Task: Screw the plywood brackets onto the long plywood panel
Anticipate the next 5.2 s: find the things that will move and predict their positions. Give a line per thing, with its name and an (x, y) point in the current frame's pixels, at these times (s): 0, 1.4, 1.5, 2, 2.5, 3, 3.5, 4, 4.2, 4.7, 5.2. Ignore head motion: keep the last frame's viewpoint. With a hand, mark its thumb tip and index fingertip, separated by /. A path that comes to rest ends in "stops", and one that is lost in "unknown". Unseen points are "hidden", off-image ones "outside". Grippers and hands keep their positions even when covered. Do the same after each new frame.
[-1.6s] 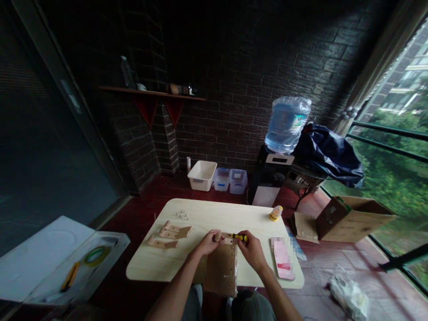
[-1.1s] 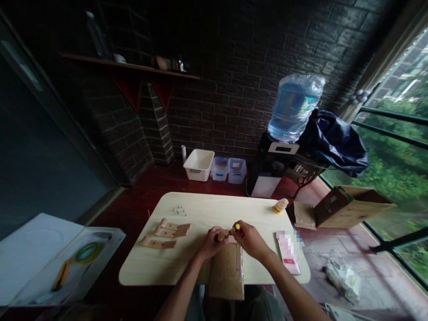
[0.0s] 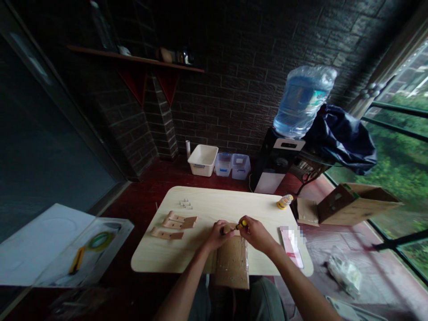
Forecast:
yellow and black screwdriver: (243, 223) (236, 226) (236, 226) (234, 226) (237, 224) (238, 226) (237, 226) hidden hidden hidden hidden
long plywood panel: (232, 262) (234, 262) (234, 262) (234, 261) (235, 261) (235, 261) (235, 261) (240, 263) (245, 267) (238, 267) (238, 266)
left hand: (233, 233)/(232, 231) (234, 234)/(233, 230) (234, 234)/(233, 230) (234, 233)/(232, 229) (234, 233)/(232, 228) (235, 233)/(233, 230) (235, 235)/(235, 229) (235, 246)/(233, 240) (242, 255)/(241, 247) (233, 237)/(228, 226) (232, 236)/(230, 226)

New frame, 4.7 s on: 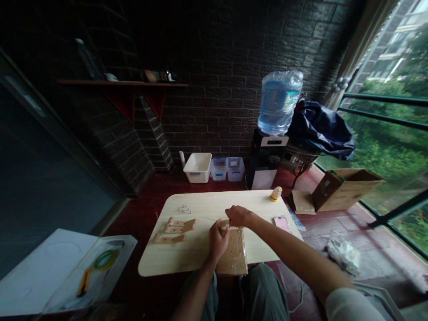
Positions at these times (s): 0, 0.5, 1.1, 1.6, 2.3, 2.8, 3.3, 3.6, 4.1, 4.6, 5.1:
long plywood panel: (233, 252) (234, 252) (235, 260) (239, 268) stops
plywood bracket: (228, 226) (229, 227) (230, 232) (231, 237) stops
left hand: (227, 228)/(222, 220) (226, 228)/(223, 220) (227, 233)/(225, 225) (230, 239)/(227, 230) stops
right hand: (230, 222)/(230, 215) (229, 223)/(231, 217) (231, 231)/(231, 220) (233, 235)/(233, 226) (234, 239)/(232, 229) stops

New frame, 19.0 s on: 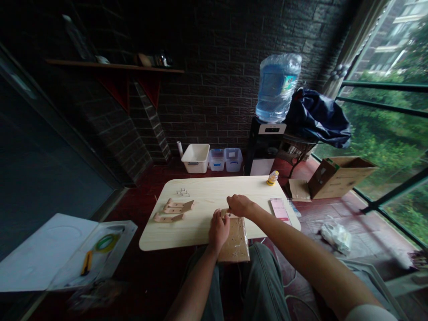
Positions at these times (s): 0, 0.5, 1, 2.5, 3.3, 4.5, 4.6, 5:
long plywood panel: (236, 240) (236, 240) (236, 240) (235, 240) (238, 240) (221, 229) stops
plywood bracket: (228, 213) (228, 214) (228, 214) (227, 214) (230, 215) (243, 229) stops
left hand: (226, 216)/(223, 209) (226, 216)/(223, 209) (226, 216)/(223, 209) (226, 216)/(223, 209) (229, 224)/(219, 218) (236, 220)/(238, 216) stops
right hand: (228, 211)/(230, 204) (231, 209)/(229, 204) (228, 209)/(231, 204) (229, 211)/(231, 205) (229, 211)/(232, 204) (238, 211)/(238, 205) stops

